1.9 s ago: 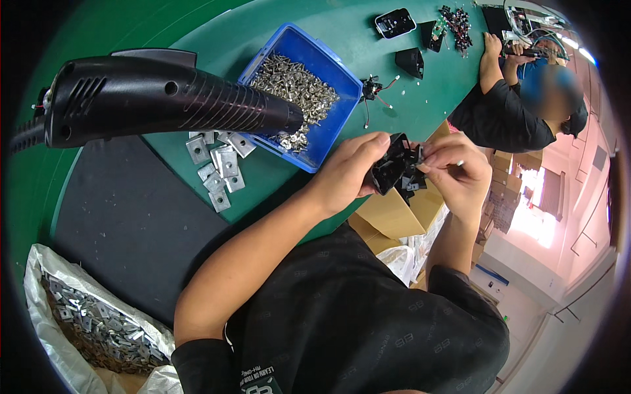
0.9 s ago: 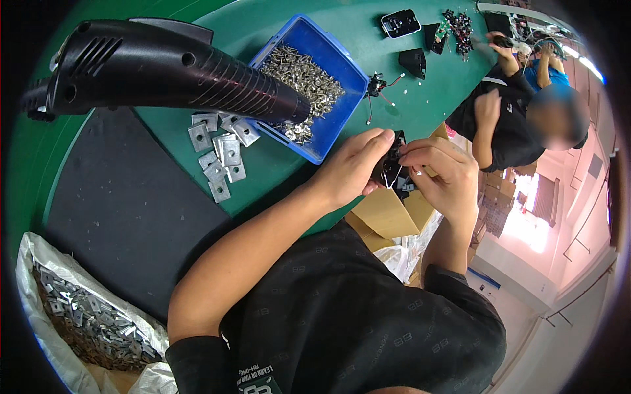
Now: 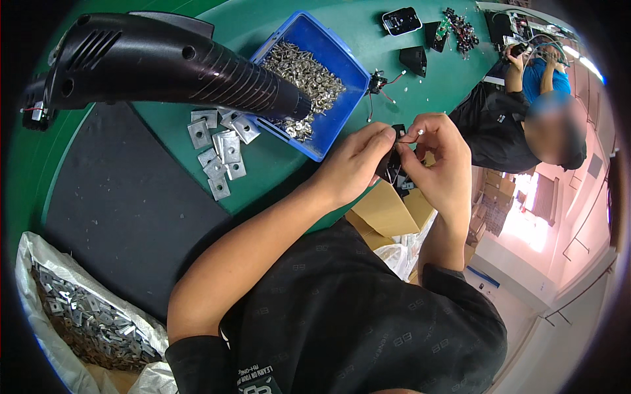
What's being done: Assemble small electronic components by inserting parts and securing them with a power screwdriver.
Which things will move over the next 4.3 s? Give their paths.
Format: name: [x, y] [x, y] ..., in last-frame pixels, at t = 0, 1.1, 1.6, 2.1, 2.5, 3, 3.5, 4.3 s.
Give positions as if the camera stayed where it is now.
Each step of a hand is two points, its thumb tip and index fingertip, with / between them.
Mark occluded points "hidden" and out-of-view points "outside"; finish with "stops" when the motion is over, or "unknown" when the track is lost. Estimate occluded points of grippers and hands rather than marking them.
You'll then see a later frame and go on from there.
black plastic housing: [391, 155] [393, 166] [431, 100] [428, 93] stops
black plastic housing: [413, 61] [413, 61] [413, 61] [413, 61] [440, 94] [388, 168] [385, 151] [382, 152]
small circuit board with red wires: [378, 82] [378, 82] [378, 82] [378, 82] [378, 82] [378, 82] [393, 91] [400, 149]
left hand: [388, 130]/[395, 152] [398, 145]/[396, 154] [403, 159]/[397, 157] [402, 161]/[399, 160] [397, 140]/[403, 162] [401, 155]/[405, 154] [392, 139]/[397, 135] [381, 129]/[402, 129]
right hand: [405, 147]/[415, 132] [396, 160]/[394, 135] [432, 101]/[432, 94] [434, 75]/[445, 56] [430, 114]/[441, 75] [389, 113]/[389, 81] [391, 105]/[397, 82] [404, 159]/[401, 135]

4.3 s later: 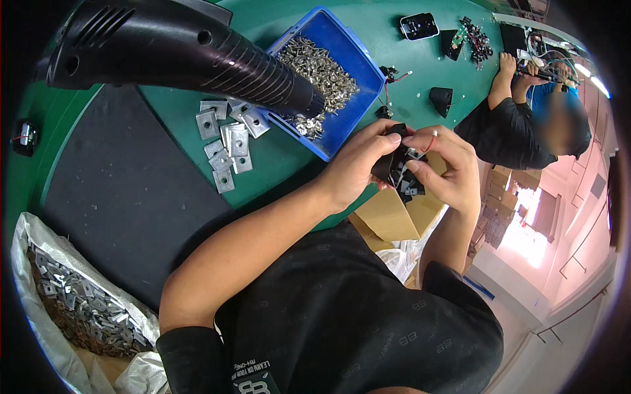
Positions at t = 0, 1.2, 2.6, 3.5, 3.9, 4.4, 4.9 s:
black plastic housing: [391, 156] [399, 150] [402, 172] [421, 67] stops
black plastic housing: [419, 27] [419, 27] [419, 27] [419, 27] [446, 51] [409, 192] [410, 192]
left hand: [392, 133]/[413, 135] [396, 141]/[413, 123] [417, 158]/[412, 133] [405, 141]/[417, 164] [406, 138]/[417, 172] [410, 148]/[421, 194] [422, 174]/[430, 179]
right hand: [413, 165]/[411, 140] [415, 148]/[425, 143] [409, 165]/[405, 147] [441, 48]/[438, 40] [449, 55]/[442, 33] [430, 196]/[423, 183] [396, 116]/[400, 105]

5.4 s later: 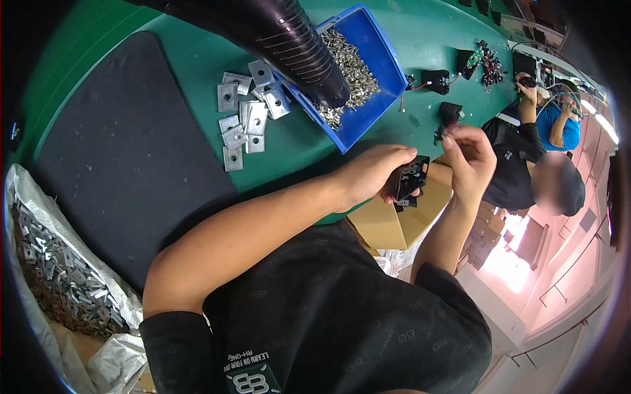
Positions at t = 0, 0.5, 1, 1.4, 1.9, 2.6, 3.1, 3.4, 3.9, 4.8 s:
black plastic housing: [408, 178] [403, 168] [402, 170] [401, 163] [397, 159] [430, 128] [429, 117] stops
small circuit board with red wires: [441, 134] [416, 163] [409, 169] hidden hidden hidden [431, 121] [431, 121] [431, 121] hidden
left hand: [410, 152]/[425, 168] [406, 139]/[419, 160] [406, 141]/[407, 170] [406, 137]/[407, 159] [404, 143]/[405, 148] [401, 168]/[391, 133] [367, 212]/[383, 198] [369, 207]/[378, 199] [368, 222]/[365, 218] [407, 217]/[417, 162]
right hand: [442, 142]/[450, 134] [427, 169]/[432, 166] [421, 176]/[421, 169] [406, 166]/[413, 157] [402, 159]/[412, 156] [428, 130]/[432, 123] [455, 150]/[450, 148] [415, 163]/[414, 165] [367, 181]/[364, 177] [439, 196]/[443, 182]

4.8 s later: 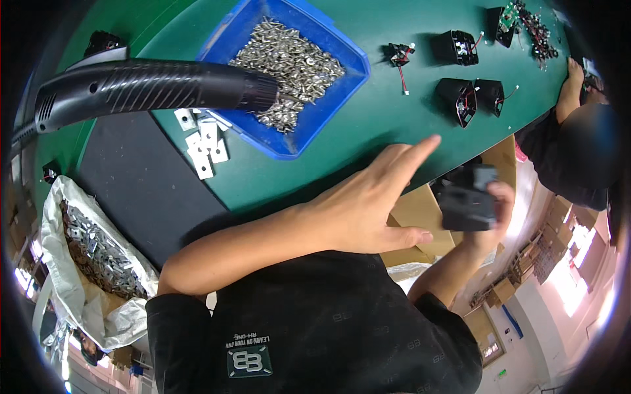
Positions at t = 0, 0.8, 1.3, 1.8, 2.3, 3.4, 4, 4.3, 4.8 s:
black plastic housing: [466, 209] [237, 219] [233, 208] [240, 205] [249, 199] [257, 200] [320, 173] outside outside
black plastic housing: [473, 179] [375, 111] stops
small circuit board with red wires: [398, 54] [398, 54] [415, 51] [427, 46] [259, 203] [257, 199] hidden hidden hidden
left hand: [417, 232]/[433, 160] [200, 223]/[272, 183] [188, 202]/[263, 170] [189, 196]/[275, 165] [212, 209]/[275, 156] [247, 216]/[283, 164] [243, 232]/[314, 204] [240, 220]/[303, 206] [245, 216]/[299, 209]
right hand: [477, 204]/[487, 184] [412, 72]/[409, 43] [413, 60]/[416, 43] [441, 51]/[449, 48] [276, 204]/[264, 193] [274, 202]/[254, 193] [366, 156]/[353, 127] outside [430, 38]/[432, 12]

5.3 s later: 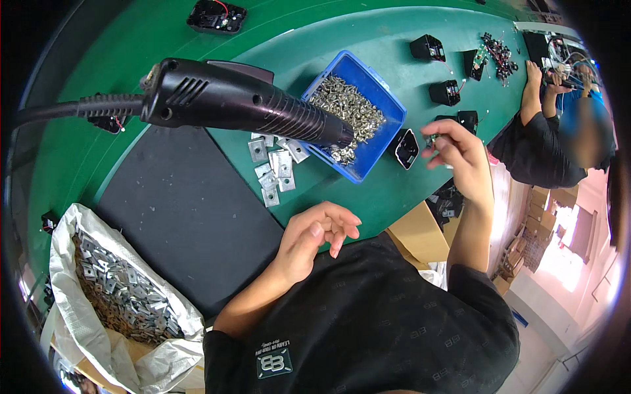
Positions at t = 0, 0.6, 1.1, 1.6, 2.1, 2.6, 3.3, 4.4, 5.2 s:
black plastic housing: [405, 149] [404, 167] [342, 241] [327, 231] [325, 236] [328, 243] [323, 228] [331, 224] [331, 238]
small circuit board with red wires: [433, 142] [419, 158] [357, 215] [355, 211] [351, 216] [357, 227] [341, 214] hidden [339, 224]
left hand: [316, 223]/[355, 222] [316, 214]/[356, 219] [345, 248]/[364, 203] [322, 229]/[349, 182] [312, 204]/[357, 203] [310, 197]/[359, 220] [321, 199]/[349, 199] [341, 215]/[343, 195] [321, 225]/[344, 207]
right hand: [441, 139]/[429, 128] [411, 169]/[414, 154] [363, 228]/[369, 213] [367, 214]/[356, 195] [367, 220]/[362, 214] [374, 240]/[366, 237] [359, 221]/[347, 215] [360, 215]/[345, 191] [347, 225]/[339, 210]

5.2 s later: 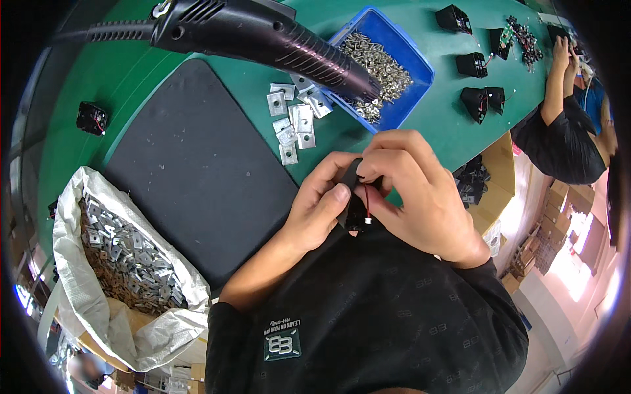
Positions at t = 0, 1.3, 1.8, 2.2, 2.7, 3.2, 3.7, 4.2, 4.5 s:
black plastic housing: [355, 197] [490, 55] stops
black housing with wired circuit board: hidden [77, 136] [84, 136] [173, 155] [173, 155] [173, 155] [190, 141] [186, 147] [186, 147]
square metal plate: hidden hidden hidden hidden hidden [181, 155] [191, 136] [183, 143] [183, 143]
black power screwdriver: [268, 41] [268, 41] [268, 41] [268, 41] [483, 33] [506, 66] [494, 65] [507, 75] [519, 92]
left hand: [343, 185]/[368, 170] [139, 77]/[99, 72] [108, 123]/[72, 123] [251, 162]/[191, 110] [300, 155]/[291, 143] [188, 157]/[175, 156] [191, 137]/[174, 131] [323, 131]/[307, 95] [370, 117]/[373, 84]
right hand: [371, 189]/[364, 168] [497, 60]/[495, 58] [501, 60]/[506, 58] [355, 84]/outside [479, 38]/outside [557, 100]/[555, 28] [548, 101]/[549, 23] unknown

